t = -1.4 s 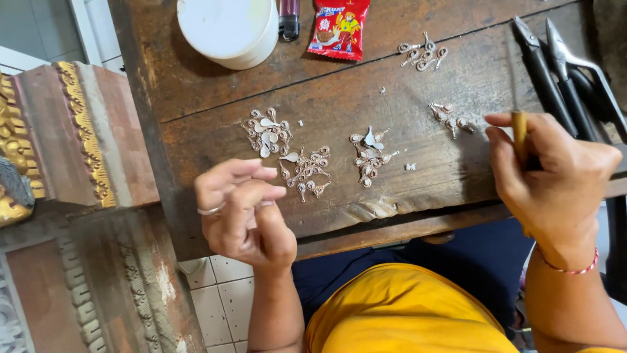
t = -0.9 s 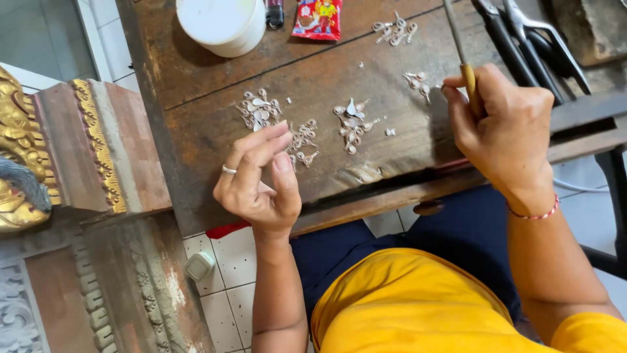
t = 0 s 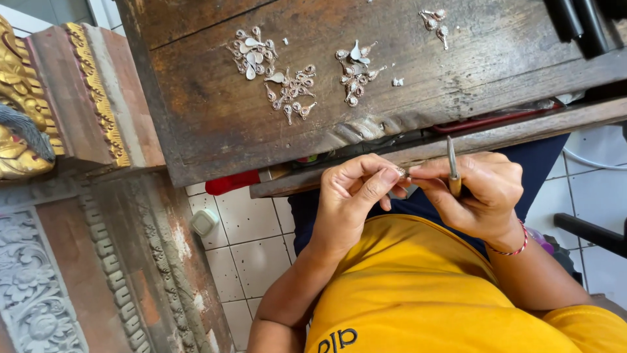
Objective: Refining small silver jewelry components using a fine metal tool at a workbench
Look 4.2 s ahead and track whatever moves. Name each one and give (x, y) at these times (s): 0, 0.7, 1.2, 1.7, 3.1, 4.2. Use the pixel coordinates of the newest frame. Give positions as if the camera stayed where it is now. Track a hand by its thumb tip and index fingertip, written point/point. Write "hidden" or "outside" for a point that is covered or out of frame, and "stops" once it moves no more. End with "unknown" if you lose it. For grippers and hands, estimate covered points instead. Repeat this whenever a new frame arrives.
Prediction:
metal needle file with yellow wooden handle: (455, 176) (431, 153) (422, 143) (403, 167) (382, 142) (414, 142)
small silver jewelry component: (403, 173) (400, 177) (378, 147) (376, 138) stops
left hand: (394, 172)/(401, 180) (395, 182)/(399, 176) (370, 153)/(372, 152) (369, 143)/(374, 149) (367, 141)/(368, 160) (366, 141)/(369, 159)
right hand: (422, 173)/(416, 172) (412, 172)/(410, 171) (416, 166)/(430, 120) (420, 197)/(413, 171) (404, 163)/(390, 146) (428, 167)/(419, 145)

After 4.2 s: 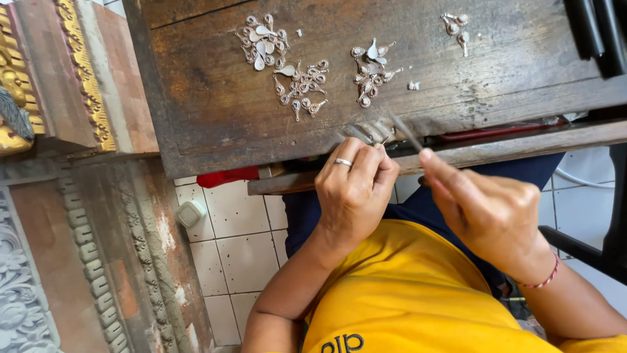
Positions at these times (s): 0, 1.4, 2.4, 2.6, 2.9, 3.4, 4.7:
metal needle file with yellow wooden handle: (420, 150) (386, 139) (392, 152) (392, 151) (395, 152) (443, 160) (410, 164)
left hand: (373, 146)/(376, 165) (375, 148)/(376, 167) (372, 150)/(380, 157) (374, 145)/(377, 164) (375, 148)/(377, 165) (403, 174)/(407, 177) (375, 157)/(374, 163)
right hand: (432, 176)/(425, 154) (406, 168)/(393, 146) (414, 180)/(400, 160) (411, 176)/(395, 165) (414, 178)/(399, 165) (425, 174)/(424, 147) (421, 192)/(413, 164)

